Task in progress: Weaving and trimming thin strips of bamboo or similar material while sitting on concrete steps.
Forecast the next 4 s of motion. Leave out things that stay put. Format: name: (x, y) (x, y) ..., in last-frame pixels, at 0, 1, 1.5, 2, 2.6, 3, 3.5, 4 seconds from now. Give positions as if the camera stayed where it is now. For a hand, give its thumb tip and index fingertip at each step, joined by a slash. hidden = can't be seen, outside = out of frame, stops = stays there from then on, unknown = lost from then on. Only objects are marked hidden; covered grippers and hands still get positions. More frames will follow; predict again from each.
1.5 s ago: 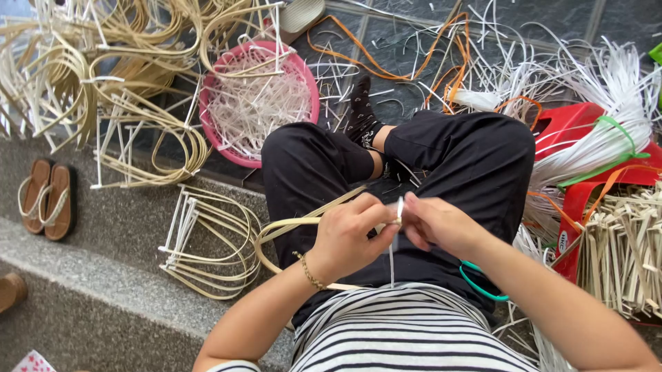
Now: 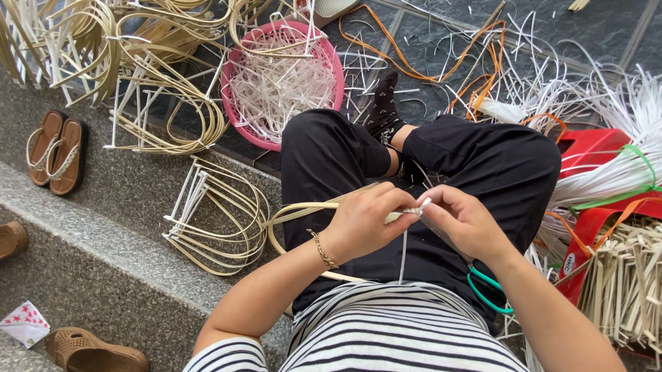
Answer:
green-handled scissors: (474, 273) (474, 273) (474, 273) (492, 270) (484, 272) (496, 256) (465, 256) (436, 217)
bamboo loop with white crossbar: (295, 213) (301, 221) (305, 218) (433, 188) (468, 169) (392, 152) (211, 208) hidden
long flat bamboo strip: hidden hidden hidden (323, 205) (323, 205) (323, 205) (323, 205) (255, 93)
left hand: (417, 217)/(408, 209) (385, 219)/(400, 210) (391, 210)/(402, 202) (385, 138)/(396, 115) (434, 164)/(437, 137) (291, 138)/(276, 111) (219, 182)/(197, 168) (224, 143)/(215, 136)
right hand: (426, 209)/(419, 206) (395, 226)/(403, 227) (382, 283)/(407, 289) (479, 295)/(490, 256) (456, 291)/(442, 245) (485, 279)/(470, 246) (485, 289)/(482, 242) (326, 239)/(312, 174)

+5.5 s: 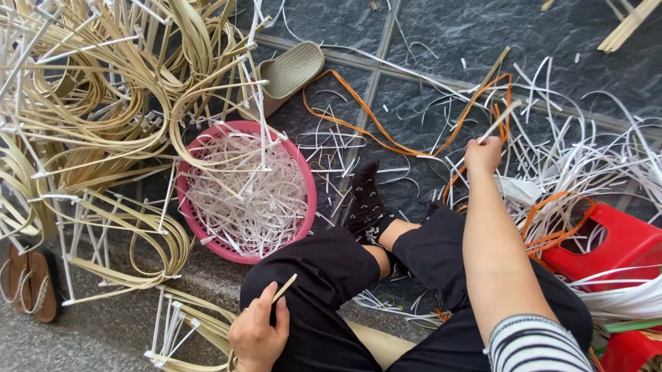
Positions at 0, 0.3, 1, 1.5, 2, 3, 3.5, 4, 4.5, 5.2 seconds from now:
long flat bamboo strip: (281, 290) (279, 294) outside outside outside outside outside outside outside outside
short bamboo crosspiece with bent ends: (498, 123) (504, 101) (365, 367) outside outside outside outside outside outside outside
left hand: (281, 298)/(274, 282) (278, 301)/(270, 287) outside outside outside outside outside outside outside outside
right hand: (470, 140)/(477, 144) (510, 101)/(500, 98) (380, 337)/(356, 349) outside outside outside outside outside outside outside

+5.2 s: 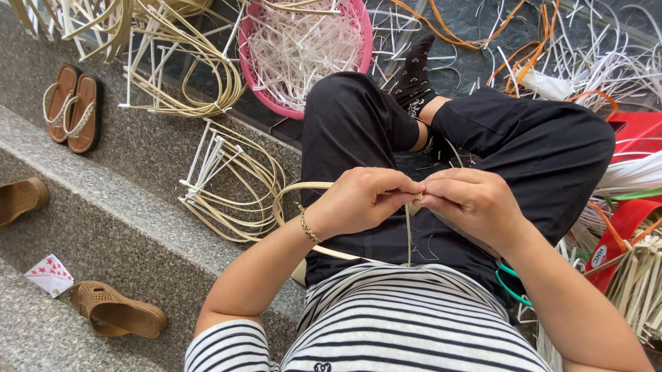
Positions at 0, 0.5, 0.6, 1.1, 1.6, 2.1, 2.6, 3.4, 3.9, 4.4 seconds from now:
long flat bamboo strip: (281, 207) (318, 184) (323, 183) (340, 172) (331, 170) (294, 192) (281, 194) (270, 200) (275, 203) (279, 198)
short bamboo crosspiece with bent ends: (409, 229) (421, 222) (427, 221) (435, 211) (440, 212) (424, 223) (416, 216) (409, 219) (411, 226) (417, 222)
white plastic binding strip: hidden hidden hidden hidden hidden (511, 131) (484, 147) (457, 151) (470, 119) (445, 153)
left hand: (411, 199)/(421, 189) (412, 186)/(423, 176) (415, 181)/(423, 174) (421, 173)/(430, 164) (430, 174)/(438, 166) (422, 188)/(427, 181) (421, 178)/(426, 168) (419, 187)/(429, 173) (420, 186)/(426, 178) (428, 189)/(436, 177)
right hand: (419, 201)/(424, 189) (421, 192)/(422, 181) (431, 185)/(432, 176) (628, 153)/(629, 143) unknown

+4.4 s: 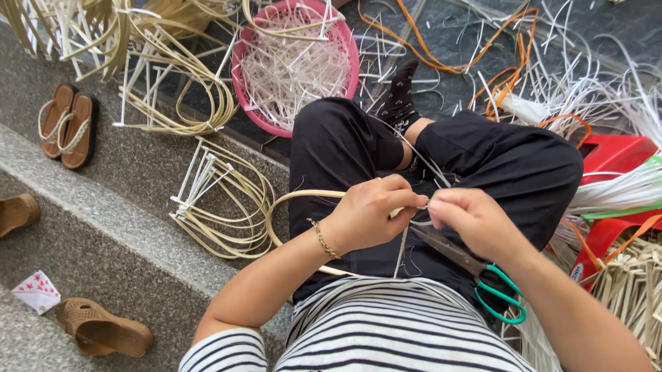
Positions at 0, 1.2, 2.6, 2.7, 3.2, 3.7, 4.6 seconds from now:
long flat bamboo strip: (270, 217) (273, 228) (262, 242) (259, 245) (260, 247) (282, 269) (267, 233)
white plastic binding strip: (431, 181) (443, 154) (434, 165) (434, 171) (439, 157) (413, 172) (477, 189)
left hand: (414, 215)/(422, 204) (426, 230)/(411, 222) (397, 230)/(407, 220) (395, 220)/(403, 211) (399, 236)/(404, 219) (390, 217)/(392, 211) (390, 201)/(385, 196)
right hand: (432, 211)/(440, 228) (411, 185)/(433, 191) (411, 222)/(411, 227) (409, 234)/(408, 236) (407, 201)/(418, 207) (375, 217)/(375, 227) unknown

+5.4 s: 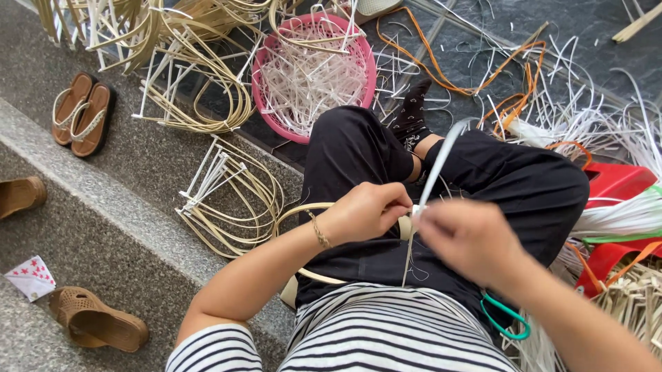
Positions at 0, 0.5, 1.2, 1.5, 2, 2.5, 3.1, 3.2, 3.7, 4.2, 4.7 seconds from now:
long flat bamboo strip: (280, 225) (281, 219) (281, 264) (287, 273) (278, 242) (298, 231) (302, 244) (314, 244) (316, 242) (317, 239) (321, 240)
short bamboo crosspiece with bent ends: (409, 251) (408, 245) (402, 244) (430, 231) (427, 160) (424, 196) (437, 205) (450, 223) (455, 236) (462, 227) (467, 229)
white plastic binding strip: (439, 163) (496, 165) (461, 167) (469, 175) (478, 219) (462, 226) (520, 242) (529, 279) (533, 273) (406, 237) (411, 239)
left hand: (406, 212)/(407, 207) (407, 208)/(408, 205) (383, 209)/(383, 209) (388, 197)/(395, 193) (367, 145)/(352, 146) (374, 175)/(361, 167) (381, 190)/(373, 184) (384, 198)/(379, 190) (395, 211)/(386, 202) (404, 207)/(397, 200) (411, 210)/(406, 205)
right hand: (417, 222)/(418, 213) (424, 219)/(430, 226) (534, 175)/(514, 166) (426, 210)/(412, 206) (457, 208)/(453, 205) (527, 226)/(517, 209) (404, 242)/(397, 251) (382, 247)/(369, 253) (399, 267)/(379, 269) (413, 273)/(392, 268) (415, 275)/(400, 277)

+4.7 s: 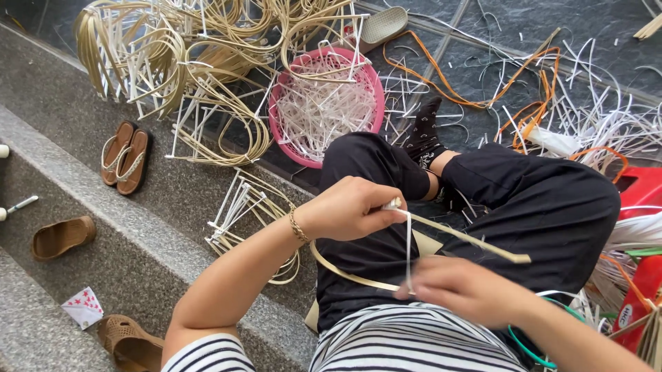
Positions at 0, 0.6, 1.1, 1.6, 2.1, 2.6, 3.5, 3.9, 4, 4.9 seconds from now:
long flat bamboo strip: (318, 255) (316, 259) (296, 256) (303, 261) (310, 261) (300, 268) (306, 282) (311, 272) stops
short bamboo crosspiece with bent ends: (461, 236) (451, 252) (440, 235) (442, 222) (440, 224) (451, 222) (438, 223) (458, 258) (447, 247) (460, 259)
white plastic binding strip: (409, 248) (417, 216) (469, 237) (509, 233) (461, 292) (411, 237) (428, 205) (421, 208) (431, 204) (426, 205)
left hand: (403, 219)/(399, 215) (394, 230)/(400, 223) (385, 210)/(375, 213) (395, 210)/(379, 207) (387, 207)/(375, 198) (398, 220)/(387, 215) (398, 216)/(389, 214) (406, 243)/(397, 234) (403, 236)/(391, 227) (409, 244)/(398, 235)
right hand: (417, 284)/(404, 287) (429, 222)/(430, 213) (432, 211)/(426, 225) (412, 263)/(403, 250) (491, 231)/(473, 207) (422, 263)/(420, 269) (444, 205)/(438, 211) (425, 216)/(417, 222) (443, 212)/(435, 219) (431, 210)/(424, 216)

